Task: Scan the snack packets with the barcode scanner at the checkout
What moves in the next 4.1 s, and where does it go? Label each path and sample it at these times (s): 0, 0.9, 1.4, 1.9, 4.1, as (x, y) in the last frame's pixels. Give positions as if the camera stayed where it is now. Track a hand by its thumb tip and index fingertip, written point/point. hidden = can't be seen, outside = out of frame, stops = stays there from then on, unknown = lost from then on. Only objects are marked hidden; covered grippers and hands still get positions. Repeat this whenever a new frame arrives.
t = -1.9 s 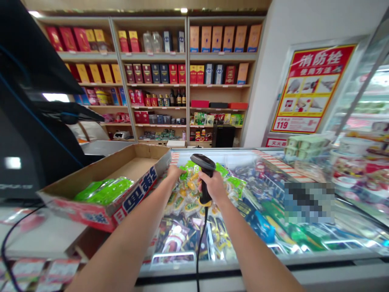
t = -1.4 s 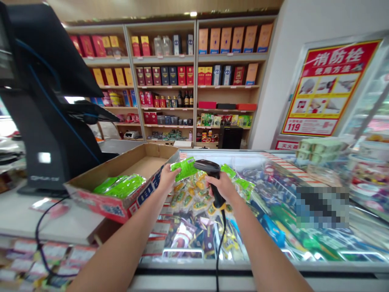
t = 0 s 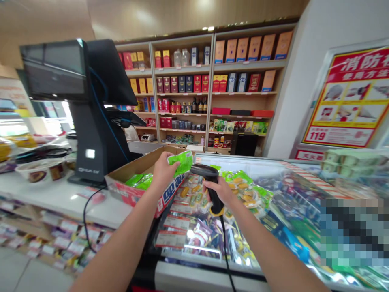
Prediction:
black barcode scanner: (210, 182) (232, 179) (236, 178) (233, 179) (208, 187)
green snack packet: (181, 161) (155, 181) (155, 181) (155, 181) hidden
green snack packet: hidden hidden (215, 171) hidden (188, 157)
left hand: (178, 162)/(174, 157) (203, 169)/(204, 168) (217, 173)/(220, 173) unknown
right hand: (203, 182)/(205, 189) (224, 177)/(225, 185) (228, 177)/(230, 183) (225, 179)/(226, 186) (200, 189)/(204, 194)

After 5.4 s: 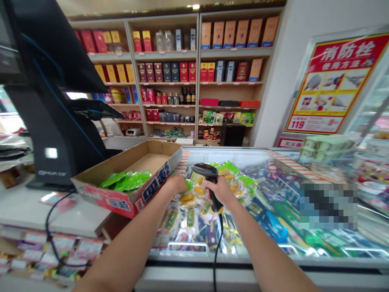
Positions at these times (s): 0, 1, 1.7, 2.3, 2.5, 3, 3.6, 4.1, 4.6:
black barcode scanner: (210, 181) (213, 181) (207, 183) (157, 179) (160, 182) (223, 174) (226, 174) (220, 179) (219, 181)
green snack packet: hidden (187, 173) (187, 171) (114, 172) (122, 182) (122, 182) (122, 182) hidden hidden
green snack packet: hidden hidden hidden hidden hidden hidden (211, 169) (192, 172) (191, 171)
right hand: (202, 181)/(206, 189) (205, 183)/(208, 186) (200, 184)/(203, 189) (146, 184)/(151, 188) (148, 185)/(154, 189) (215, 172)/(217, 180) (218, 173)/(220, 179) (212, 182)/(214, 185) (212, 183)/(216, 190)

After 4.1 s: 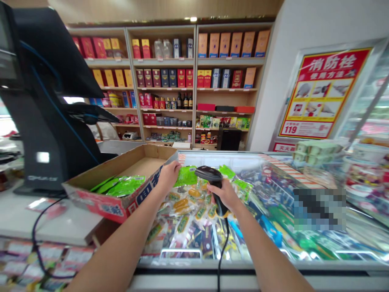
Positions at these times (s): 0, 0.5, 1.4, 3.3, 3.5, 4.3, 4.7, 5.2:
black barcode scanner: (214, 183) (214, 185) (178, 183) (228, 179) (226, 180) (214, 192) (210, 195) (209, 195)
green snack packet: (187, 176) (186, 175) (150, 167) (132, 185) (132, 185) hidden hidden hidden
green snack packet: hidden hidden hidden hidden (199, 167) (181, 171) (184, 174) (184, 174)
left hand: (179, 165)/(181, 167) (179, 167)/(180, 168) (142, 159)/(146, 161) unknown
right hand: (206, 186)/(209, 189) (206, 187)/(210, 194) (168, 186)/(173, 192) (221, 176)/(222, 184) (219, 177)/(220, 184) (208, 199)/(209, 199) (205, 205)/(208, 204) (205, 205)/(207, 203)

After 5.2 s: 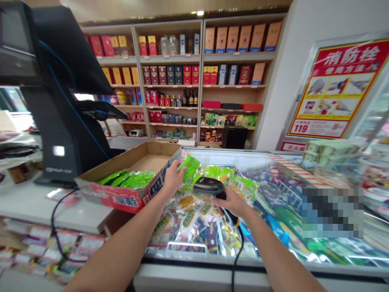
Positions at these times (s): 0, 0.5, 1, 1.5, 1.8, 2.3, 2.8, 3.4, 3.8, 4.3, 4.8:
black barcode scanner: (215, 192) (184, 179) (175, 178) (219, 179) (217, 179) (211, 189) (211, 190) (196, 178) (159, 169) (202, 172) (224, 175)
green snack packet: (190, 171) (149, 155) (137, 180) (137, 180) (137, 180) hidden hidden hidden hidden hidden hidden
green snack packet: hidden hidden hidden hidden (194, 181) (187, 172) (188, 173) (173, 156) (127, 170) (144, 169) (144, 169)
left hand: (184, 167)/(183, 167) (144, 151)/(141, 150) (133, 153)/(130, 148) unknown
right hand: (211, 201)/(213, 200) (175, 183)/(179, 186) (166, 181)/(170, 186) (211, 176)/(213, 184) (209, 180)/(212, 186) (207, 198)/(211, 198) (206, 198)/(210, 199) (187, 182)/(192, 185) (150, 174)/(156, 180) (193, 173)/(196, 180) (216, 173)/(219, 181)

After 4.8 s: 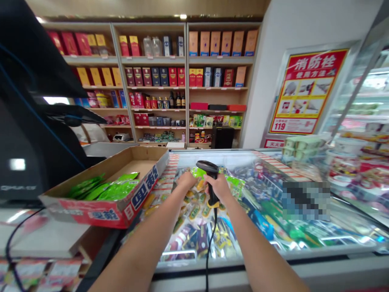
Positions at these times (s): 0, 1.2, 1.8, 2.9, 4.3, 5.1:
black barcode scanner: (210, 177) (212, 175) (213, 176) (143, 181) (213, 176) (210, 179)
green snack packet: (197, 173) (190, 164) (192, 165) (117, 186) (117, 186) hidden
green snack packet: hidden hidden hidden hidden (200, 166) (183, 172)
left hand: (200, 177)/(193, 177) (180, 164)/(184, 163) (181, 164)/(186, 163) (92, 163)/(93, 156) (195, 170)/(193, 168) (177, 164)/(177, 164)
right hand: (203, 175)/(206, 183) (205, 178)/(208, 183) (206, 179)/(209, 183) (132, 186)/(137, 193) (206, 176)/(208, 182) (203, 182)/(206, 189)

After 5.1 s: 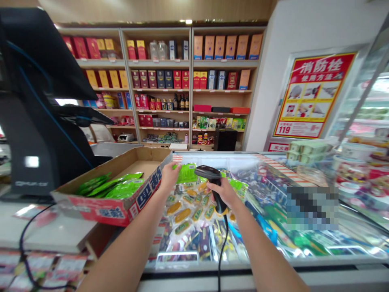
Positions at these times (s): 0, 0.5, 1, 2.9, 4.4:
black barcode scanner: (213, 182) (213, 183) (196, 181) (213, 178) (207, 181)
green snack packet: (187, 174) (187, 175) (170, 161) (100, 186) (100, 186)
left hand: (180, 166)/(180, 166) (180, 167)/(181, 166) (163, 154)/(164, 154) unknown
right hand: (206, 184)/(209, 191) (206, 185)/(209, 192) (188, 184)/(192, 190) (206, 177)/(208, 185) (200, 182)/(203, 190)

